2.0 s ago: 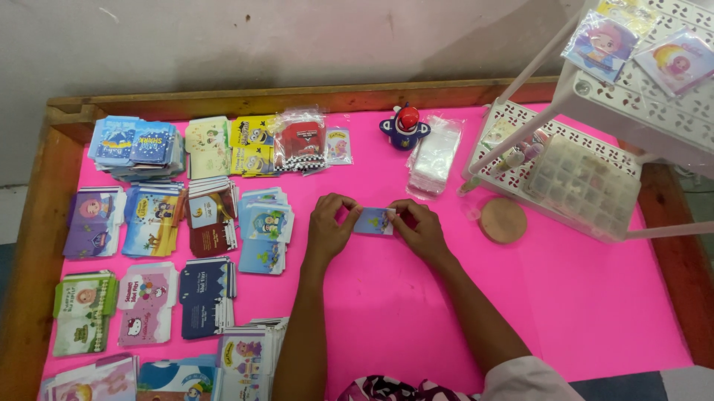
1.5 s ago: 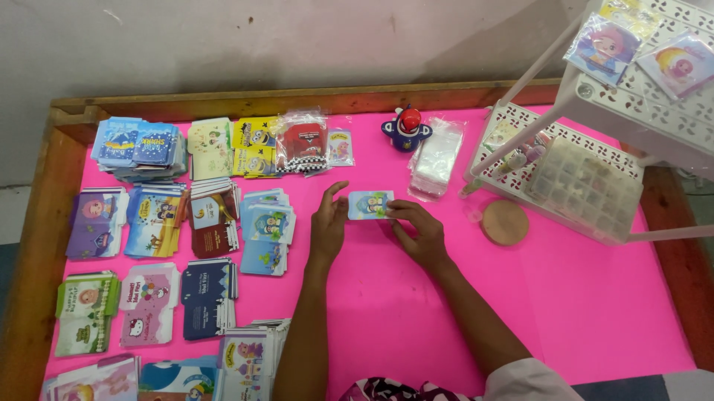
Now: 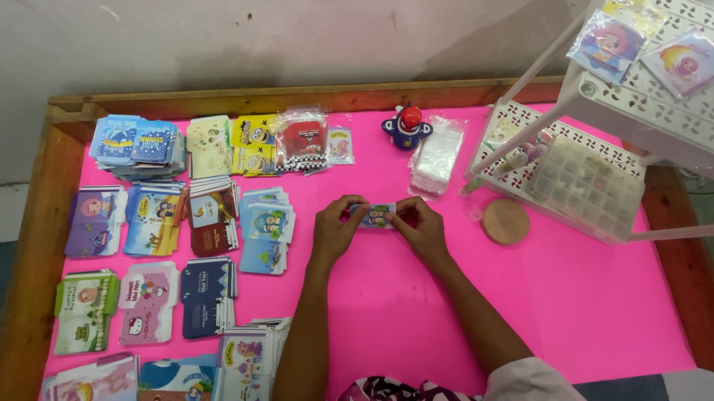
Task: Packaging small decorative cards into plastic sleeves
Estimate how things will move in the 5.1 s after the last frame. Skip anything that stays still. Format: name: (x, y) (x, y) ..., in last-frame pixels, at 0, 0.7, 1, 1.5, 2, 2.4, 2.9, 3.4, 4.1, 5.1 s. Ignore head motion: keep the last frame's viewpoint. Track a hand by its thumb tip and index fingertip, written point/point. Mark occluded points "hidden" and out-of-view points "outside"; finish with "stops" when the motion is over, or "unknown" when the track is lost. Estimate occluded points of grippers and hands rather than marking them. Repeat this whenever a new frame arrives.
small blue cartoon envelope: (375, 215) (377, 215) (377, 217) (376, 223) (377, 230) (384, 212) (376, 211) (384, 203) (384, 203) (377, 227)
left hand: (367, 207)/(366, 205) (370, 210)/(367, 207) (370, 210)/(368, 207) (370, 213)/(367, 211) (373, 211)/(368, 212) (380, 220)/(370, 212) (368, 205)/(359, 207) (373, 210)/(366, 215) (371, 203)/(359, 217) (378, 218)/(375, 212)
right hand: (388, 217)/(397, 209) (394, 213)/(399, 207) (394, 213)/(398, 208) (390, 212)/(392, 208) (386, 217)/(387, 206) (397, 206)/(398, 204) (389, 213)/(391, 209) (395, 206)/(398, 204) (396, 207)/(399, 206) (387, 220)/(383, 214)

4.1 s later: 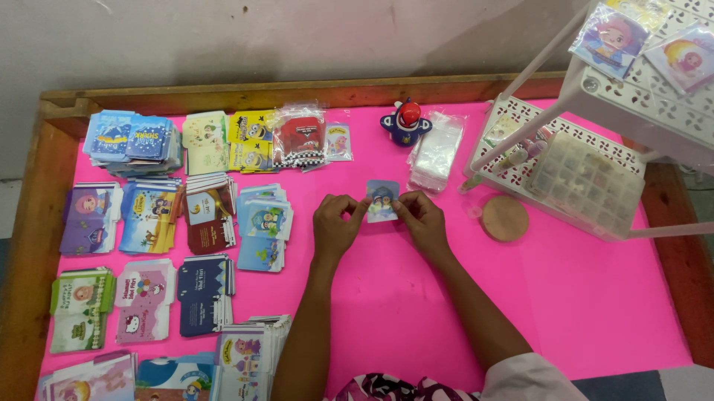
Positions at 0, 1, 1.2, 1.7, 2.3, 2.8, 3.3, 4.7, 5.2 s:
small blue cartoon envelope: (383, 200) (376, 225) (375, 225) (379, 205) (376, 231) (379, 239) (378, 231) (367, 233) (367, 233)
clear plastic sleeve: hidden hidden hidden hidden hidden hidden hidden (435, 158) (407, 193)
left hand: (370, 200)/(358, 214) (377, 215)/(374, 209) (377, 213)/(376, 209) (363, 201)/(362, 200) (379, 213)/(375, 201) (382, 211)/(378, 211) (371, 203)/(367, 208) (367, 201)/(367, 194) (371, 204)/(370, 203)
right hand: (395, 204)/(398, 203) (386, 218)/(381, 211) (386, 217)/(386, 214) (400, 202)/(399, 195) (380, 220)/(377, 216) (385, 220)/(381, 220) (389, 222)/(390, 227) (421, 187)/(423, 181) (412, 201)/(411, 199)

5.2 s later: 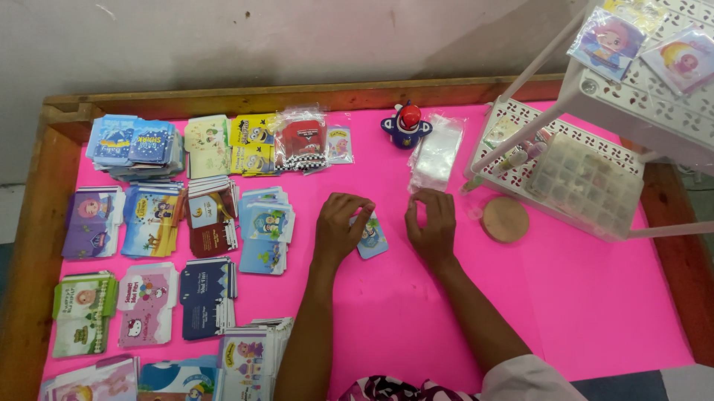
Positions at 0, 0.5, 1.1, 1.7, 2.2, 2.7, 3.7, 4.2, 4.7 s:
small blue cartoon envelope: (369, 235) (369, 235) (372, 229) (381, 223) (398, 212) (396, 212) (391, 217) (390, 216) (381, 207)
clear plastic sleeve: (408, 195) (369, 195) (334, 189) (334, 188) (347, 193) (374, 194) (376, 200) stops
left hand: (372, 206)/(372, 205) (356, 196)/(355, 192) (332, 186)/(336, 189) (331, 185)/(336, 188) (349, 190)/(347, 193) (365, 196)/(363, 197) (375, 202)/(372, 199) stops
right hand: (413, 203)/(412, 201) (385, 214)/(388, 196) (370, 234)/(377, 210) (371, 234)/(382, 199) (395, 211)/(406, 187) (391, 212)/(406, 200) (383, 219)/(399, 202) (384, 219)/(402, 201) (390, 212)/(399, 202)

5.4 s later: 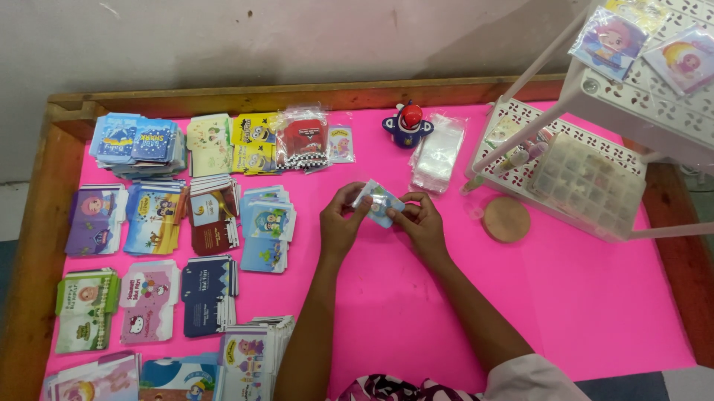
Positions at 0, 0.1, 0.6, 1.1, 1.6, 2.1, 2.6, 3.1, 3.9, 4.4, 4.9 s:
small blue cartoon envelope: (379, 204) (378, 204) (375, 198) (374, 197) (375, 196) (372, 195) (373, 196) (377, 201) (383, 224) (381, 234) (388, 221)
clear plastic sleeve: (375, 199) (374, 199) (375, 197) (375, 197) (377, 197) (374, 196) (376, 197) (380, 200) (383, 217) (381, 228) (389, 214)
left hand: (372, 197)/(364, 184) (369, 198)/(362, 193) (376, 203)/(367, 200) (362, 195)/(358, 191) (369, 198)/(362, 192) (360, 195)/(361, 194) (370, 200)/(363, 188) (373, 212)/(367, 204) (377, 205)/(374, 201) (373, 217)/(372, 209) (382, 208)/(377, 204)
right hand: (389, 213)/(400, 200) (389, 212)/(400, 200) (393, 211)/(403, 197) (393, 213)/(404, 198) (395, 212)/(409, 198) (392, 212)/(409, 196) (394, 209)/(411, 196) (393, 211)/(399, 202) (393, 209)/(390, 205) (389, 210)/(392, 203) (404, 201)/(416, 191)

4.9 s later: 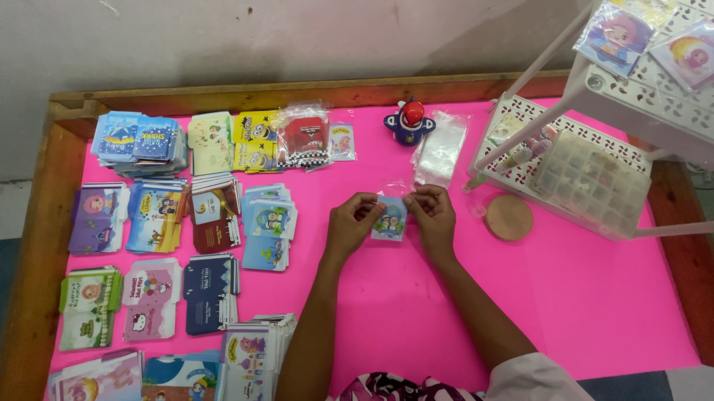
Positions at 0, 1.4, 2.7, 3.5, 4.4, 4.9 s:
small blue cartoon envelope: (389, 218) (387, 211) (383, 202) (377, 229) (366, 219) (379, 195)
clear plastic sleeve: (390, 212) (387, 205) (381, 196) (376, 226) (365, 217) (379, 193)
left hand: (384, 206)/(379, 201) (374, 198)/(371, 197) (374, 198)/(367, 187) (383, 213)/(374, 193) (366, 197)/(348, 184) (372, 196)/(365, 195)
right hand: (406, 198)/(418, 188) (400, 200)/(397, 200) (394, 205)/(395, 202) (385, 217)/(383, 213) (384, 228)/(382, 220) (397, 207)/(398, 199)

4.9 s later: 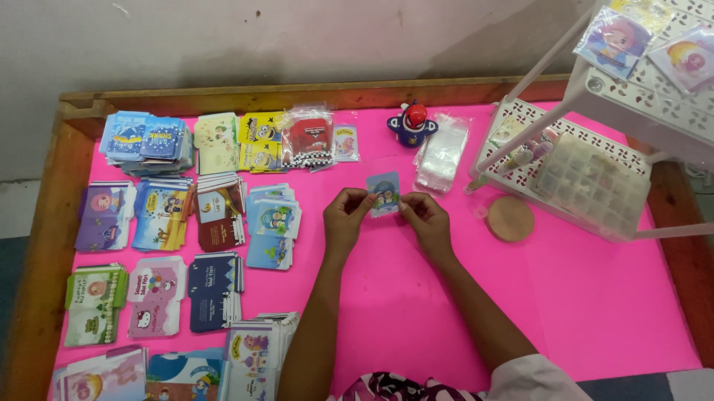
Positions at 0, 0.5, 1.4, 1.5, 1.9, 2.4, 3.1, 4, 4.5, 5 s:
small blue cartoon envelope: (384, 194) (353, 140) (348, 135) stops
clear plastic sleeve: (384, 192) (353, 133) stops
unfolded blue cartoon envelope with white back: (270, 234) (270, 234) (270, 234) (270, 234) (270, 234) (285, 230) (346, 204) (384, 210) (384, 210) (381, 201)
small yellowish glue tube: (477, 184) (477, 184) (477, 184) (477, 184) (477, 184) (477, 184) (477, 184) (477, 184) (479, 183) (418, 201)
left hand: (376, 195)/(369, 194) (343, 185)/(347, 192) (349, 186)/(350, 194) (346, 186)/(348, 192) (297, 198)/(296, 187) (271, 214)/(263, 206) (345, 203)/(338, 201) (375, 210)/(380, 198) stops
right hand: (401, 206)/(402, 199) (368, 155)/(370, 148) (363, 166)/(365, 159) (359, 179)/(359, 175) (304, 217)/(306, 208) (294, 217)/(303, 214) (365, 203)/(370, 194) (403, 223)/(404, 221) (466, 190)/(491, 183) (414, 207)/(418, 198)

